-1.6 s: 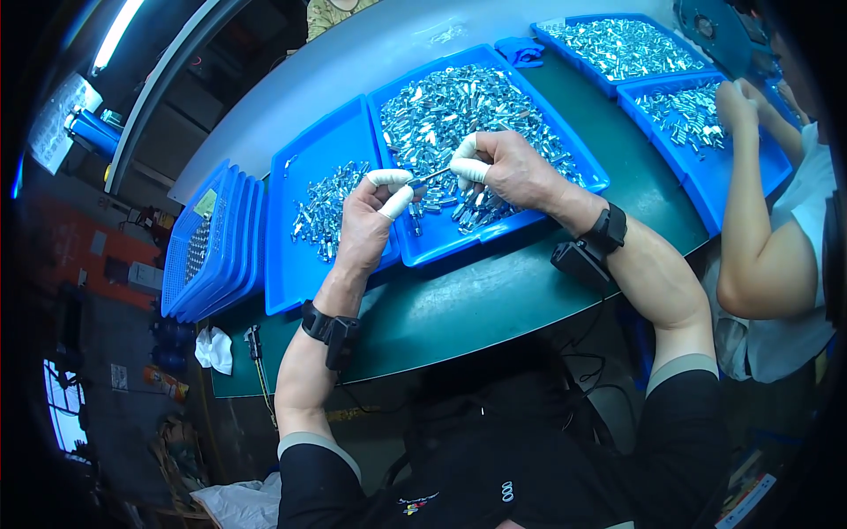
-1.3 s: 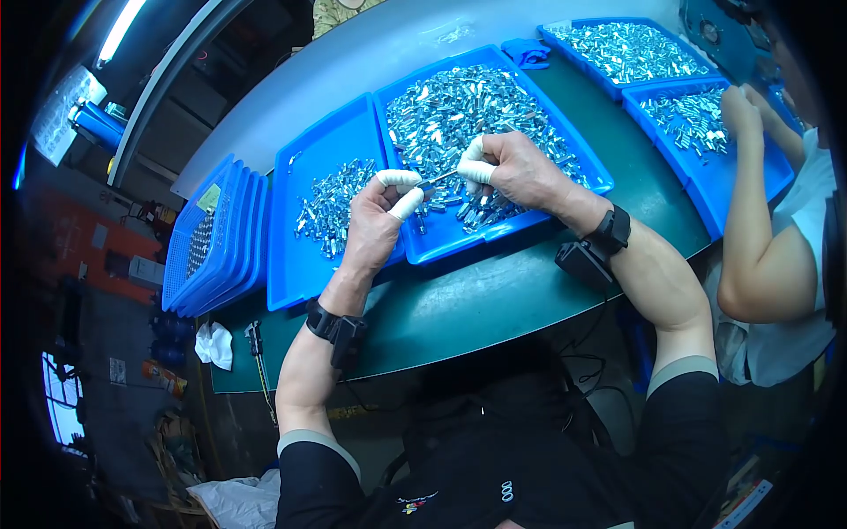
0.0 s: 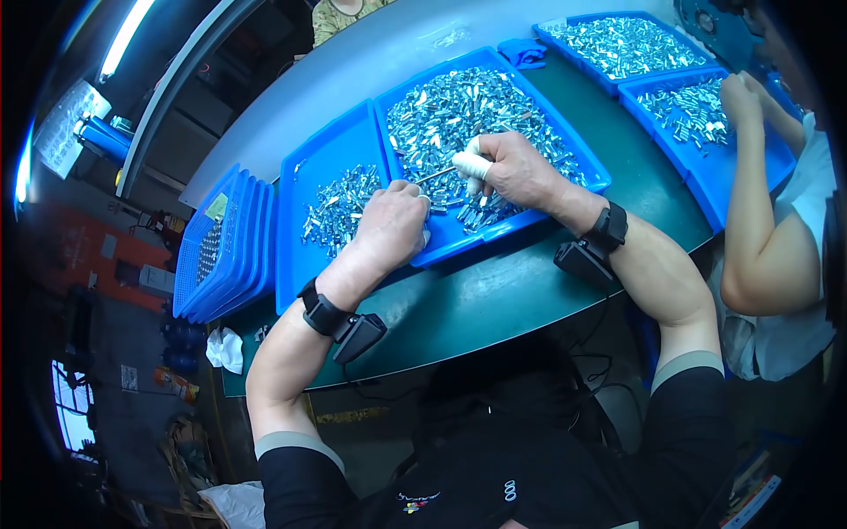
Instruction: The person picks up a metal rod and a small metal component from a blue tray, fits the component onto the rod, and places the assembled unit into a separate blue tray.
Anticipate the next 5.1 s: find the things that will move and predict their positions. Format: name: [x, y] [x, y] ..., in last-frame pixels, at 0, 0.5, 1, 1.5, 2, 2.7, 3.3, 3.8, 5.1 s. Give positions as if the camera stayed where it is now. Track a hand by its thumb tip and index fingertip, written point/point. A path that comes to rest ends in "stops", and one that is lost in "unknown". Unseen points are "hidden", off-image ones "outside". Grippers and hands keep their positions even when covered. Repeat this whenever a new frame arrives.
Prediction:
thin metal rod: [441, 173] [439, 172] [443, 173] [445, 177] [450, 175] [449, 172] [445, 165] [438, 164] [450, 158]
small silver metal component: hidden hidden [417, 190] [423, 193] [432, 194] [441, 183] hidden hidden hidden
left hand: [421, 232]/[418, 218] [433, 231]/[424, 222] [419, 199]/[410, 188] [424, 202]/[416, 188] [432, 205]/[426, 191] [439, 194]/[432, 180] [430, 221]/[429, 207] [432, 207]/[428, 196] [415, 177]/[410, 171]
right hand: [457, 163]/[461, 176] [454, 161]/[463, 177] [455, 167]/[463, 175] [457, 165]/[464, 171] [456, 158]/[468, 170] [451, 162]/[462, 181] [455, 151]/[466, 170] [453, 151]/[462, 170] [464, 146]/[468, 161]

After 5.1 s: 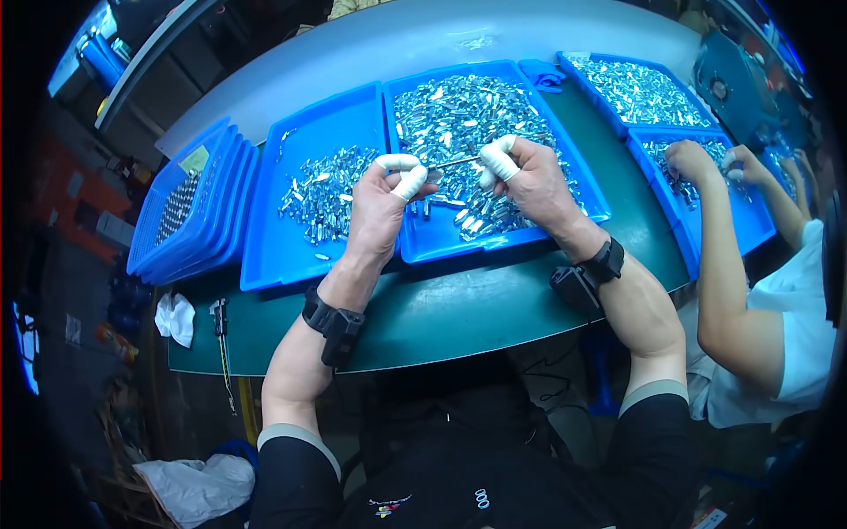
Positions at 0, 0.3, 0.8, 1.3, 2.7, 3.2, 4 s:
thin metal rod: [463, 160] [461, 170] [458, 179] [464, 154] [450, 178] [451, 198] [454, 168]
small silver metal component: [425, 168] [435, 173] [439, 179] hidden hidden hidden hidden
small silver metal component: hidden hidden hidden hidden [418, 189] [440, 198] hidden
left hand: [422, 171]/[416, 164] [434, 179]/[427, 169] [439, 188]/[432, 175] [416, 210]/[415, 192] [422, 199]/[412, 187] [439, 207]/[433, 193] [410, 205]/[403, 184]
right hand: [482, 151]/[480, 167] [475, 164]/[472, 176] [469, 171]/[470, 194] [479, 148]/[476, 173] [466, 170]/[469, 180] [461, 186]/[470, 208] [470, 159]/[470, 180]

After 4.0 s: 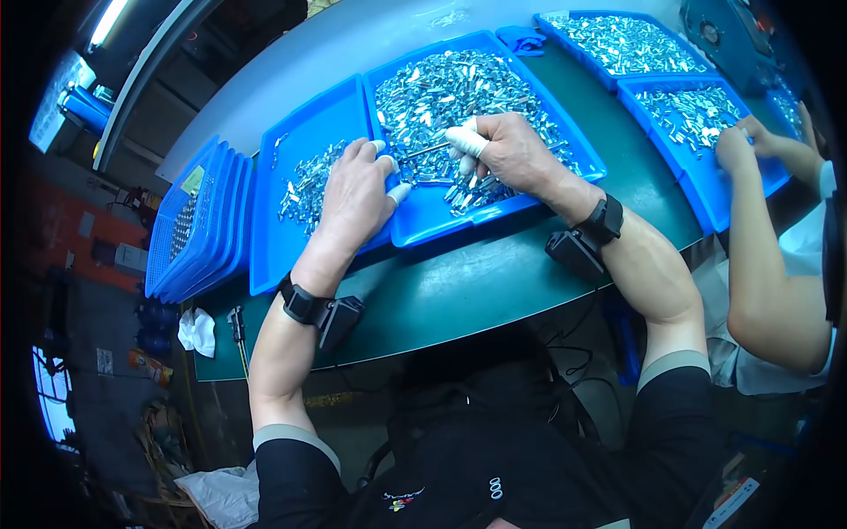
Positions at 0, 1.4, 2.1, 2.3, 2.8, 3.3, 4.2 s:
thin metal rod: [434, 148] [416, 155] [429, 179] [428, 186] hidden hidden hidden
small silver metal component: hidden [400, 184] [412, 189] [417, 195] stops
left hand: [400, 191]/[391, 172] [401, 200]/[395, 185] [408, 197]/[402, 186] [412, 204]/[407, 194] [418, 209]/[415, 198] stops
right hand: [448, 137]/[454, 158] [435, 146]/[444, 161] [440, 172]/[440, 170] [433, 183]/[440, 182] [432, 201]/[459, 202] [428, 200]/[449, 194] [427, 197]/[441, 192]

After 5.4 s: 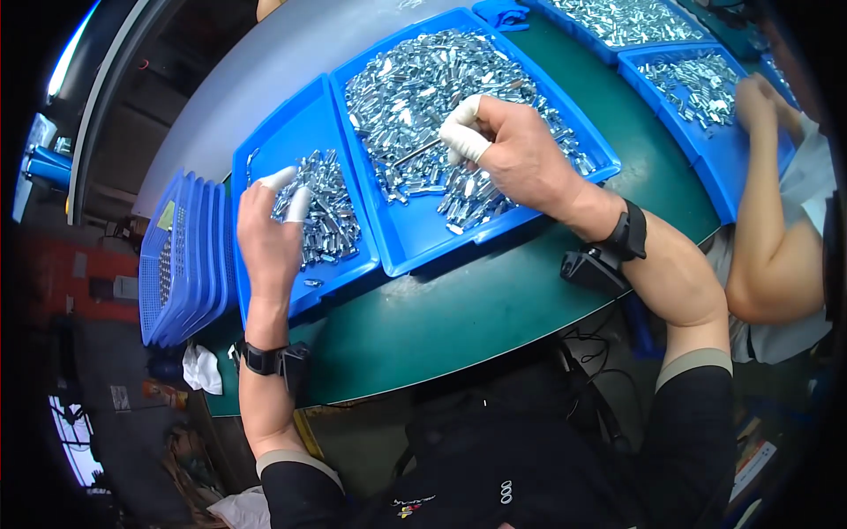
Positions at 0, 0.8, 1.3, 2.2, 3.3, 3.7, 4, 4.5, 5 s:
thin metal rod: [426, 147] [425, 152] [429, 168] [424, 152] [431, 177] [428, 164] [426, 144] [426, 146] [421, 155]
left hand: [311, 194]/[300, 178] [406, 192]/[397, 182] [409, 189]/[402, 174] [383, 205]/[385, 179] [414, 193]/[407, 176] [399, 193]/[393, 176] [351, 196]/[348, 171] [415, 209]/[418, 192] [378, 171]/[377, 154]
right hand: [444, 134]/[450, 142] [445, 139]/[452, 140] [443, 156]/[452, 160] [439, 139]/[463, 166] [437, 166]/[448, 164] [441, 152]/[453, 165] [443, 129]/[455, 148] [442, 132]/[455, 147] [439, 139]/[458, 159]

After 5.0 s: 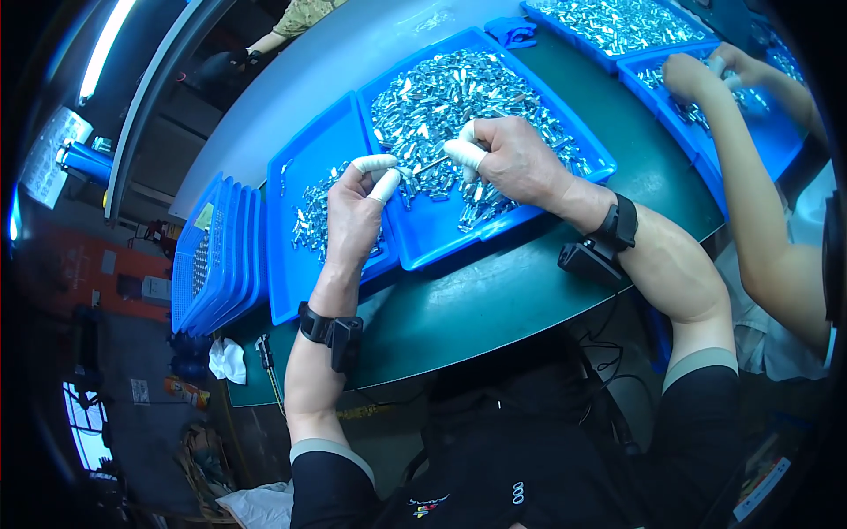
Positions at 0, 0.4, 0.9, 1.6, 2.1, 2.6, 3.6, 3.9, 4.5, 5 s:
thin metal rod: [435, 163] [436, 160] [442, 167] [446, 179] [437, 146] [437, 148] [450, 179] [452, 186] [442, 170] [443, 132]
small silver metal component: [401, 169] [404, 172] [425, 176] [440, 183] hidden hidden hidden hidden hidden hidden
left hand: [399, 177]/[399, 163] [398, 174]/[398, 164] [421, 183]/[417, 173] [438, 195]/[433, 181] [369, 198]/[364, 178] [439, 212]/[434, 200] [429, 199]/[427, 184] [443, 202]/[438, 189] [357, 208]/[346, 189] [319, 224]/[317, 208]
right hand: [450, 148]/[469, 165] [450, 146]/[467, 161] [451, 151]/[461, 167] [446, 168]/[463, 188] [450, 134]/[463, 154] [451, 138]/[462, 154] [455, 165]/[473, 176] [459, 178]/[478, 195] [452, 156]/[474, 175] [455, 149]/[466, 145]

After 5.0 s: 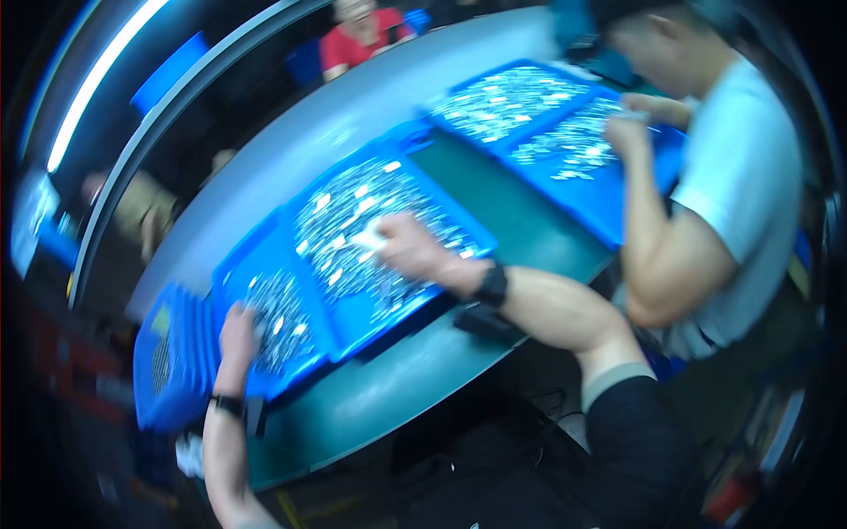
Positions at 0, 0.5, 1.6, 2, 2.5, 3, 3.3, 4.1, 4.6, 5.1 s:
thin metal rod: [355, 239] [354, 190] [345, 267] [351, 277] [364, 270] [382, 265] [379, 267] [371, 272] [371, 277] [369, 224]
small silver metal component: hidden hidden [333, 293] [329, 288] [343, 280] [357, 282] [366, 285] [357, 283] [359, 284] hidden
left hand: [263, 325]/[260, 310] [393, 304]/[409, 277] [338, 304]/[329, 285] [320, 285]/[326, 283] [336, 282]/[338, 278] [360, 292]/[355, 284] [367, 295]/[360, 286] [361, 291]/[357, 282] [361, 293]/[355, 286] [357, 296]/[345, 275]
right hand: [365, 253]/[375, 247] [369, 192]/[375, 208] [356, 259]/[367, 263] [362, 272]/[373, 274] [375, 265]/[383, 268] [379, 255]/[401, 270] [374, 276]/[400, 288] [379, 272]/[383, 268] [372, 268]/[390, 276] [385, 215]/[392, 228]

